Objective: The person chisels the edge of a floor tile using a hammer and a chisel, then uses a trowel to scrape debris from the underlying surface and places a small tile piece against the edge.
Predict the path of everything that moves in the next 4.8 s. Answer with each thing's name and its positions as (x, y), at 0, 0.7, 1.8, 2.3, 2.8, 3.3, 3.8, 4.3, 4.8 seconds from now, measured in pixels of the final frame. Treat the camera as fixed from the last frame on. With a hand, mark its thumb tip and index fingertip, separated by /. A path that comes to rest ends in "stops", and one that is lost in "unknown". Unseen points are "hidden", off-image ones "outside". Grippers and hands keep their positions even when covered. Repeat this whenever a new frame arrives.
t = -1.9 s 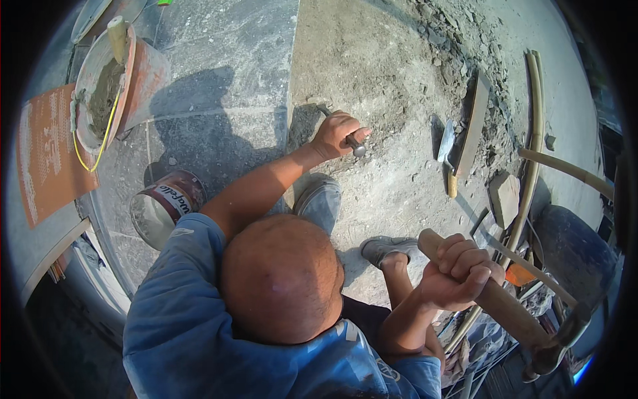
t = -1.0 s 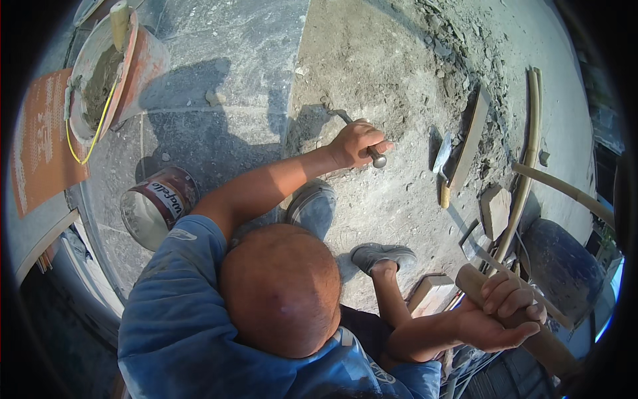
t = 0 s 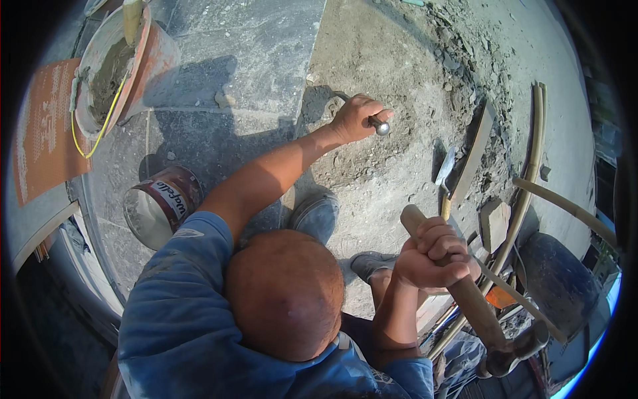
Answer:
ball-peen hammer with wooden handle: (477, 309) (399, 180) (367, 201) (392, 269) (355, 192) (376, 205) (359, 184) (365, 197) (471, 258)
steel chisel: (368, 118) (354, 121) (340, 135) (336, 134) (328, 114) (339, 126) (333, 118) (329, 107) (325, 155)
left hand: (390, 116)/(370, 117) (378, 119)/(357, 118) (363, 148)/(350, 146) (358, 145)/(342, 143) (355, 118)/(333, 119) (364, 132)/(342, 131) (357, 129)/(336, 130) (354, 112)/(333, 113) (350, 157)/(331, 162)
right hand: (452, 254)/(438, 251) (375, 199)/(377, 208) (353, 214)/(357, 222) (364, 243)/(365, 250) (350, 215)/(358, 211) (365, 220)/(370, 221) (354, 209)/(361, 207) (354, 212)/(359, 214) (424, 239)/(421, 246)

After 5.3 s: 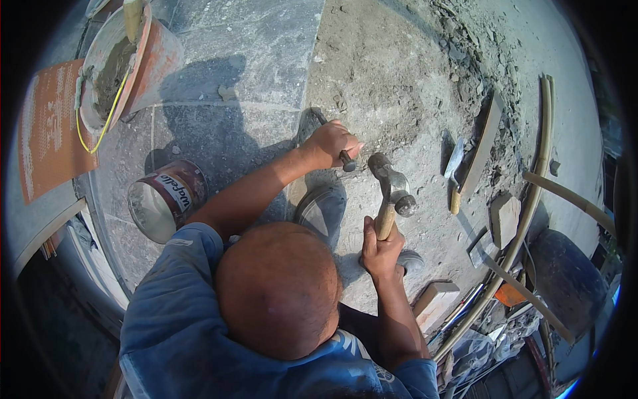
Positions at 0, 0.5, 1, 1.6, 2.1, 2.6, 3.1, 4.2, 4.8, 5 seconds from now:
ball-peen hammer with wooden handle: (388, 206) (379, 206) (384, 207) (403, 264) (413, 238) (393, 237) (374, 245) (515, 175) (535, 187) (504, 195)
steel chisel: (336, 146) (327, 146) (328, 144) (321, 143) (327, 135) (330, 128) (332, 129) (301, 170) (326, 235) (356, 223)
left hand: (360, 147)/(339, 151) (352, 145)/(331, 149) (352, 137)/(330, 141) (348, 146)/(324, 148) (353, 139)/(330, 141) (352, 134)/(331, 137) (355, 128)/(335, 131) (330, 161)/(310, 173) (354, 234)/(322, 241) (377, 227)/(356, 219)
right hand: (368, 224)/(373, 228) (365, 223)/(370, 228) (364, 223)/(368, 233) (367, 238)/(365, 241) (379, 229)/(380, 237) (364, 225)/(366, 218) (358, 221)/(362, 216) (488, 192)/(485, 196) (510, 214)/(506, 198) (482, 213)/(479, 211)

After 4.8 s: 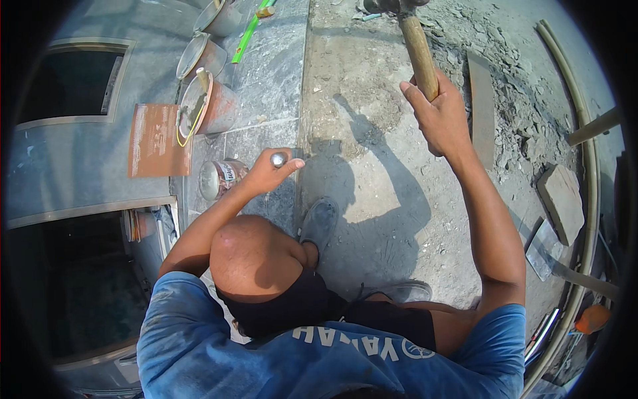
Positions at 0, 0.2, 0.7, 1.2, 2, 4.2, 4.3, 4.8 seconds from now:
ball-peen hammer with wooden handle: (419, 52) (446, 99) (407, 161) (409, 147) (381, 142) (418, 155) (411, 155) (447, 161)
steel chisel: (279, 160) (324, 172) (337, 134) (332, 120) (332, 129) stops
left hand: (301, 162)/(283, 170) (343, 174)/(327, 171) (355, 135)/(348, 137) (352, 114)/(340, 121) (353, 124)/(342, 128) (345, 118)/(334, 124) stops
right hand: (405, 88)/(415, 86) (428, 126)/(436, 132) (383, 175)/(387, 182) (393, 138)/(396, 140) (361, 153)/(364, 164) (410, 140)/(397, 167) (410, 140)/(397, 167) (471, 137)/(452, 174)

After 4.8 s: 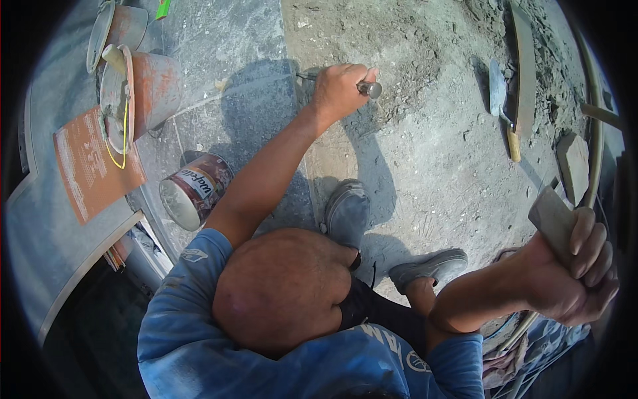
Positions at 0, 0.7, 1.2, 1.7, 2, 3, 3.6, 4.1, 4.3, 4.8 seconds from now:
ball-peen hammer with wooden handle: (583, 261) (398, 149) (506, 233) (571, 256) (487, 133) (551, 177) (427, 130) (394, 126) (498, 128) (536, 158)
steel chisel: (344, 85) (342, 83) (344, 85) (334, 85) (330, 87) (343, 85) (339, 75) (324, 57) (352, 79) (346, 80)
left hand: (376, 74)/(357, 84) (377, 74)/(356, 81) (370, 75)/(350, 82) (358, 74)/(341, 82) (359, 81)/(341, 88) (380, 90)/(363, 91) (372, 68)/(355, 74) (346, 39)/(336, 51) (384, 74)/(366, 81) (385, 74)/(365, 80)

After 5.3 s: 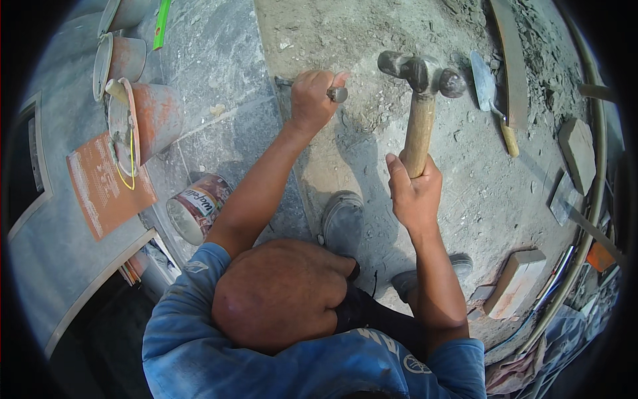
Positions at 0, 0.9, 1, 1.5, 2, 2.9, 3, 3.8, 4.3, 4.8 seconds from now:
ball-peen hammer with wooden handle: (420, 125) (609, 243) (603, 284) (597, 158) (499, 84) (367, 111) (384, 112) hidden (435, 89) (407, 121)
steel chisel: (316, 90) (315, 83) (310, 85) (304, 80) (304, 76) (307, 75) (302, 78) (311, 81) (303, 83) (294, 96)
left hand: (346, 76)/(329, 87) (343, 69)/(330, 80) (337, 65)/(323, 80) (327, 62)/(316, 77) (328, 56)/(318, 73) (333, 58)/(324, 72) (327, 59)/(316, 74) (339, 63)/(328, 77) (324, 63)/(316, 78) (309, 75)/(301, 93)
right hand: (392, 159)/(395, 171) (585, 185)/(569, 200) (614, 232)/(580, 240) (543, 99)/(532, 136) (426, 113)/(437, 125) (360, 148)/(366, 149) (375, 148)/(383, 152) (592, 144)/(596, 161) (383, 131)/(389, 141) (380, 158)/(388, 164)

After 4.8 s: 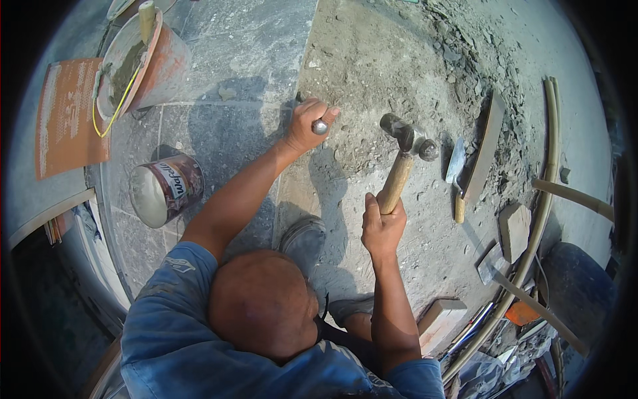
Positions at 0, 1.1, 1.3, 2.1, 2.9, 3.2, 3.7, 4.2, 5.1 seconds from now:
ball-peen hammer with wooden handle: (399, 175) (521, 246) (363, 168) (533, 225) (373, 147) (479, 232) (534, 250) (537, 216) (375, 156)
steel chisel: (312, 116) (320, 108) (327, 107) (333, 99) (331, 89) (326, 88) (328, 90) (328, 88) (331, 98)
left hand: (336, 106)/(318, 116) (348, 98)/(331, 109) (357, 99)/(340, 108) (364, 95)/(347, 100) (361, 79)/(344, 90) (354, 76)/(336, 88) (356, 82)/(341, 89) (355, 78)/(340, 88) (361, 91)/(347, 97)
right hand: (367, 197)/(370, 203) (469, 202)/(470, 214) (354, 189)/(358, 194) (488, 192)/(489, 203) (356, 172)/(361, 177) (436, 181)/(437, 195) (510, 203)/(506, 215) (489, 168)/(495, 180) (358, 182)/(363, 185)

